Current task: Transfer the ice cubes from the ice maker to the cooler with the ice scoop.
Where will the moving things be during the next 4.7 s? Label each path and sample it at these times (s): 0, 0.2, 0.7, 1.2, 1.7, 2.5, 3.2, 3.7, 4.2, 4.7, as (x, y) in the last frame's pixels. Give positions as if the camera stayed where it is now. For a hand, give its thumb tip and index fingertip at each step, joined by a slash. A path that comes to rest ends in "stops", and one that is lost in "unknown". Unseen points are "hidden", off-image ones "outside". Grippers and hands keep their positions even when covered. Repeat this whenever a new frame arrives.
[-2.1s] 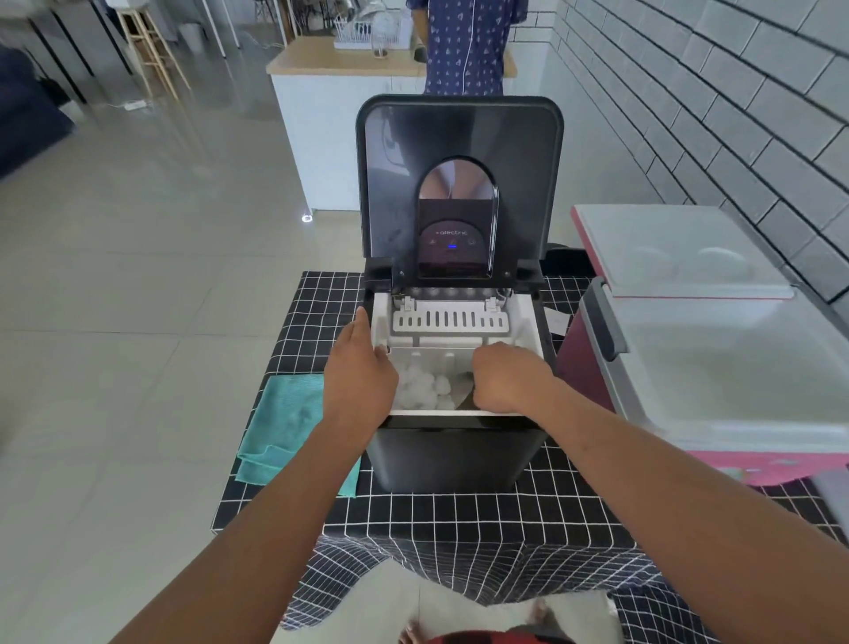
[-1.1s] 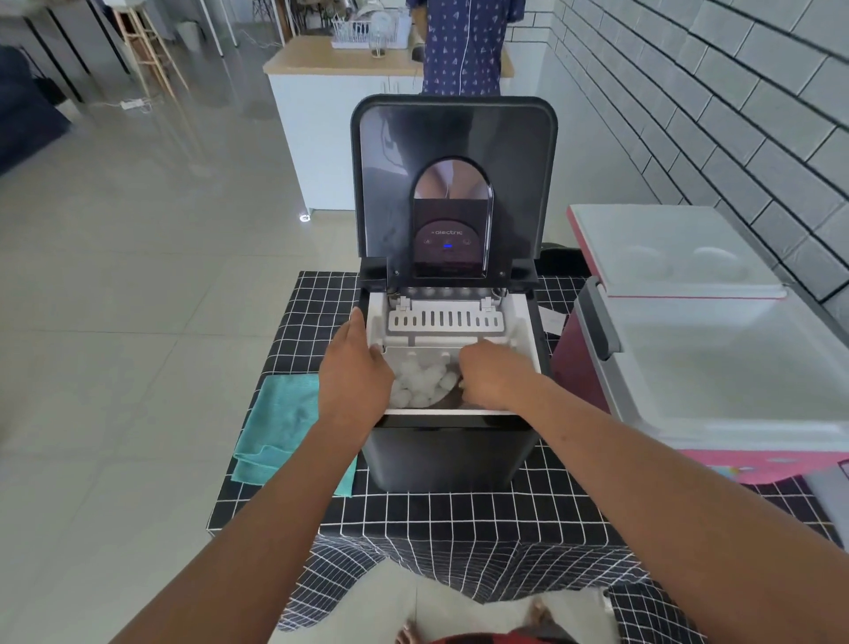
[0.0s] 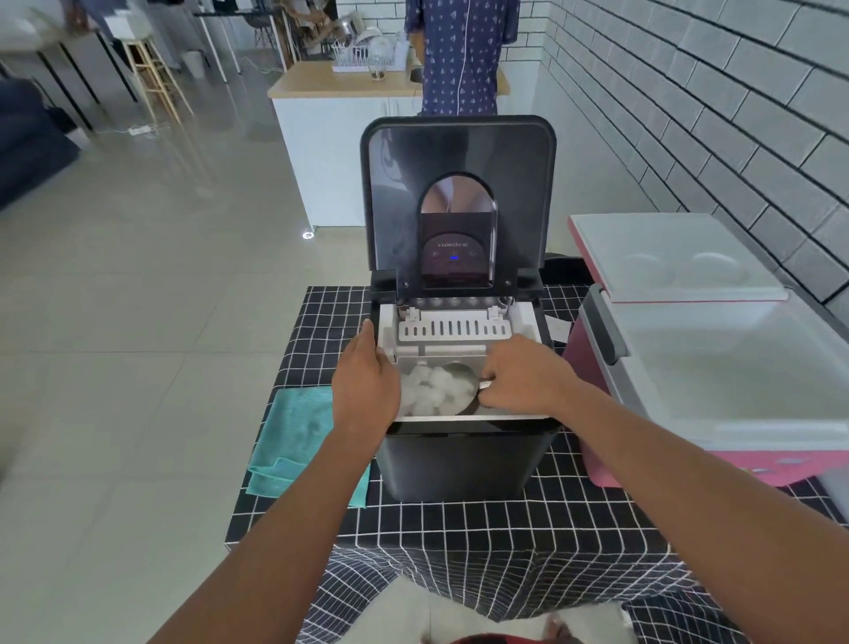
metal ice scoop: (451, 389) (454, 389) (462, 385) (478, 374) (541, 351) (751, 370) (724, 367) (718, 355) (630, 308) (499, 367)
bunch of ice cubes: (435, 390) (438, 390) (445, 386) (463, 367) (527, 343) (742, 362) hidden hidden hidden hidden
left hand: (373, 350)/(369, 325) (374, 349)/(367, 321) (374, 344)/(366, 322) (376, 352)/(376, 330) (426, 319)/(417, 286) (648, 353)/(611, 313) (628, 357)/(612, 315) (636, 349)/(615, 314) (505, 308)/(504, 277) (383, 357)/(367, 300)
right hand: (493, 391)/(515, 394) (493, 392)/(500, 394) (507, 394)/(517, 405) (512, 388)/(510, 373) (571, 370)/(570, 355) (793, 391)/(806, 400) (767, 393)/(776, 403) (760, 378)/(779, 397) (678, 330)/(702, 339) (523, 329)/(518, 339)

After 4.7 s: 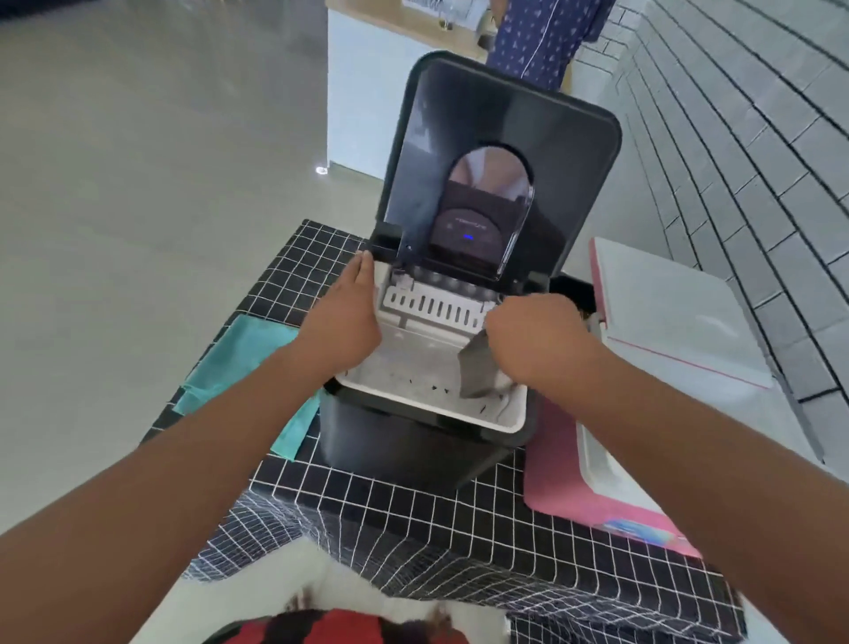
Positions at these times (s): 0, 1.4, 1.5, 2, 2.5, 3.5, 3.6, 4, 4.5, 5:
metal ice scoop: (479, 365) (430, 380) (433, 384) (410, 375) (421, 368) (499, 345) (524, 344) (680, 398) (718, 454) (709, 440)
bunch of ice cubes: hidden (394, 372) (394, 372) (398, 369) (406, 361) (495, 333) (520, 334) (693, 392) (726, 452) hidden
left hand: (360, 315)/(362, 250) (366, 306)/(361, 260) (366, 306)/(362, 261) (367, 306)/(365, 262) (360, 302)/(369, 277) (363, 310)/(367, 286) (383, 310)/(384, 275) (623, 341)/(629, 310) (606, 401)/(602, 344) (608, 392)/(601, 340)
right hand: (517, 334)/(508, 343) (447, 393)/(464, 396) (445, 396)/(463, 403) (434, 390)/(434, 375) (456, 389)/(462, 388) (520, 378)/(531, 364) (543, 380)/(556, 368) (704, 439)/(736, 456) (754, 483)/(760, 495) (747, 483)/(752, 491)

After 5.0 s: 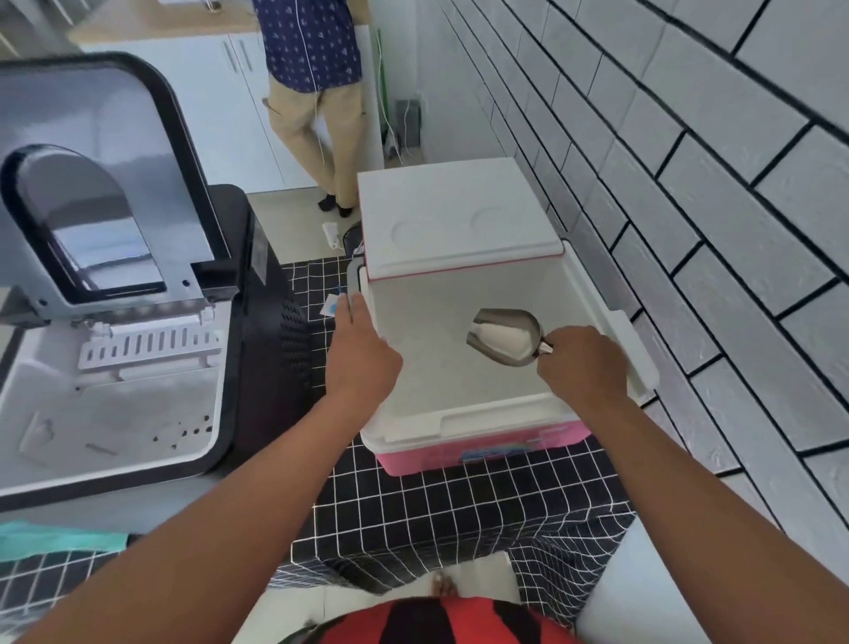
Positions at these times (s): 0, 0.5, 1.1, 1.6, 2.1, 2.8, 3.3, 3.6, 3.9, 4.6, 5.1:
metal ice scoop: (508, 337) (465, 304) (93, 369) (97, 400) (100, 425) (164, 423) (138, 431) (129, 433) (116, 428) (107, 417) (132, 404)
bunch of ice cubes: hidden hidden hidden hidden hidden hidden (79, 440) (90, 440) (71, 437) (56, 423) (83, 409)
left hand: (376, 341)/(349, 291) (341, 298)/(332, 260) (42, 388)/(11, 336) (35, 389)/(8, 326) (33, 386)/(4, 324) (38, 386)/(8, 327) (36, 385)/(6, 328) (31, 386)/(7, 329) (26, 381)/(9, 328) outside/(11, 334) (1, 385)/(14, 335)
right hand: (556, 363)/(557, 371) (512, 333)/(521, 353) (174, 334)/(138, 350) (137, 369)/(159, 381) (146, 373)/(113, 383) (179, 417)/(201, 401) (178, 432)/(162, 425) (159, 429)/(166, 418) (172, 426)/(172, 428) (141, 429)/(170, 427) (169, 422)/(175, 404)

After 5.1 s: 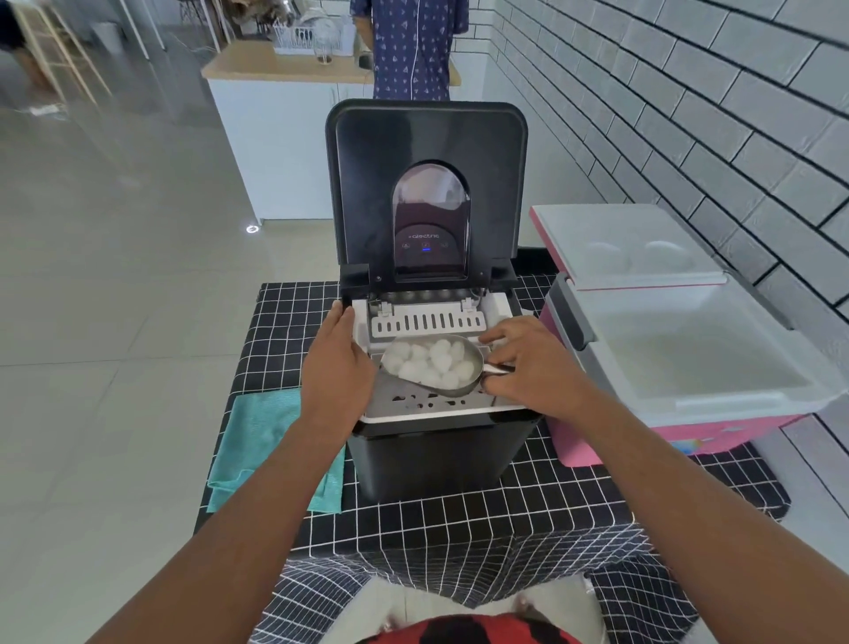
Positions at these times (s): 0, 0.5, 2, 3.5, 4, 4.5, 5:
metal ice scoop: (443, 367) (562, 330) (685, 355) (480, 354) (468, 393) (438, 398) (414, 405)
bunch of ice cubes: (428, 363) (553, 324) hidden hidden hidden hidden (394, 390)
left hand: (348, 340)/(351, 303) (454, 296)/(456, 268) (605, 348)/(574, 313) (358, 351)/(342, 302) stops
right hand: (482, 381)/(477, 369) (598, 355)/(603, 348) (737, 366)/(723, 372) (535, 335)/(528, 347) (468, 356)/(471, 365) (463, 400)/(479, 401) (446, 407)/(463, 408)

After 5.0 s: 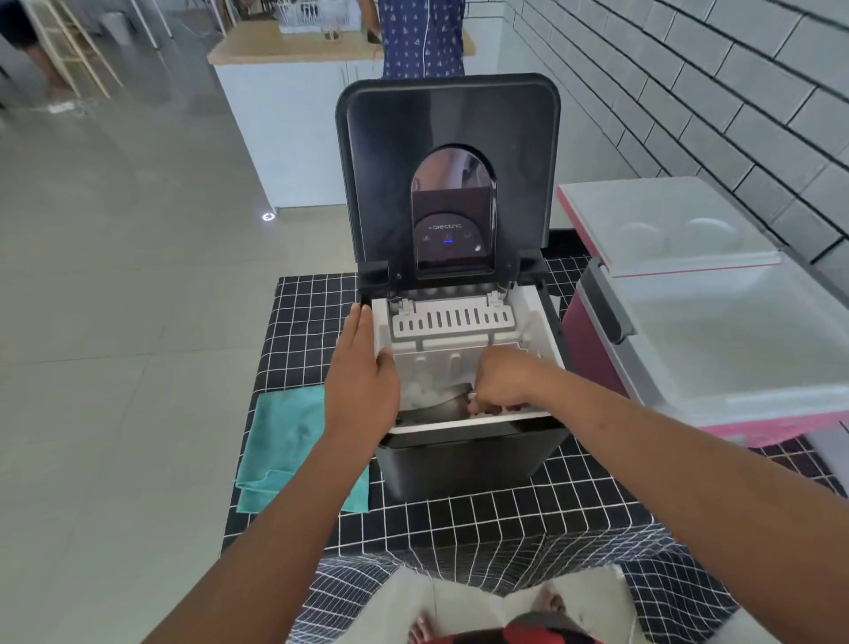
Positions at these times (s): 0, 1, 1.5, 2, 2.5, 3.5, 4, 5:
metal ice scoop: (440, 408) (440, 390) (451, 366) (482, 354) (624, 305) (768, 350) (763, 316) (486, 379)
bunch of ice cubes: (419, 392) (427, 394) (442, 369) (472, 354) (624, 305) hidden hidden hidden
left hand: (378, 346)/(360, 302) (377, 343)/(362, 301) (368, 347)/(363, 305) (373, 345)/(366, 305) (499, 293)/(488, 249) (635, 332)/(618, 282) (644, 324)/(626, 291) (382, 350)/(356, 308)
right hand: (474, 408)/(493, 410) (488, 391)/(488, 384) (505, 371)/(501, 376) (528, 367)/(526, 351) (679, 332)/(679, 309) (820, 355)/(819, 352) (824, 333)/(826, 338) (505, 346)/(510, 361)

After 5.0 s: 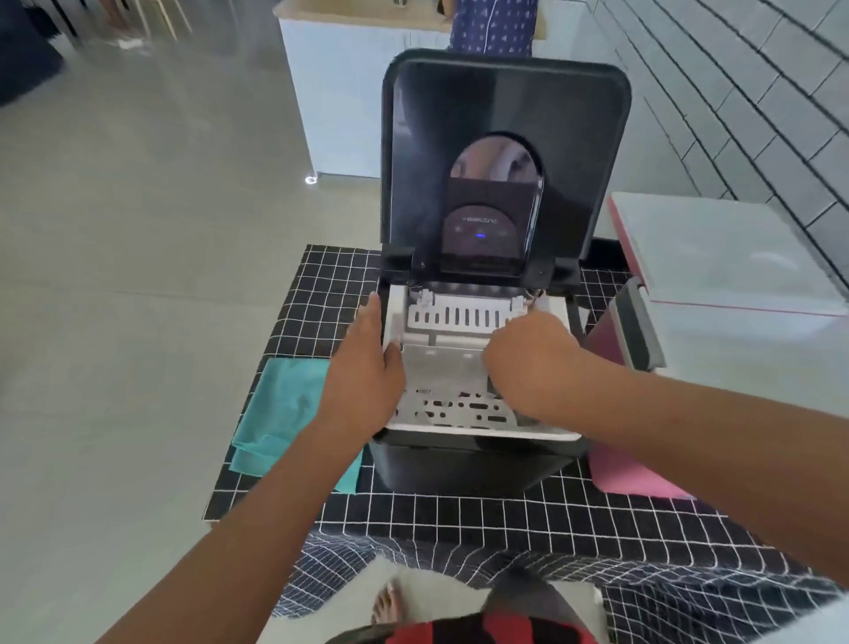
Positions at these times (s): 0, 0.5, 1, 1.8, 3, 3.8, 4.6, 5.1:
metal ice scoop: (495, 389) (467, 403) (454, 409) (444, 409) (487, 397) (455, 403) (443, 391) (441, 392)
right hand: (521, 358)/(523, 376) (489, 394)/(514, 390) (477, 397)/(518, 405) (467, 401)/(507, 415) (519, 384)/(519, 387) (481, 407)/(509, 402) (489, 395)/(489, 393) (494, 393)/(494, 392)

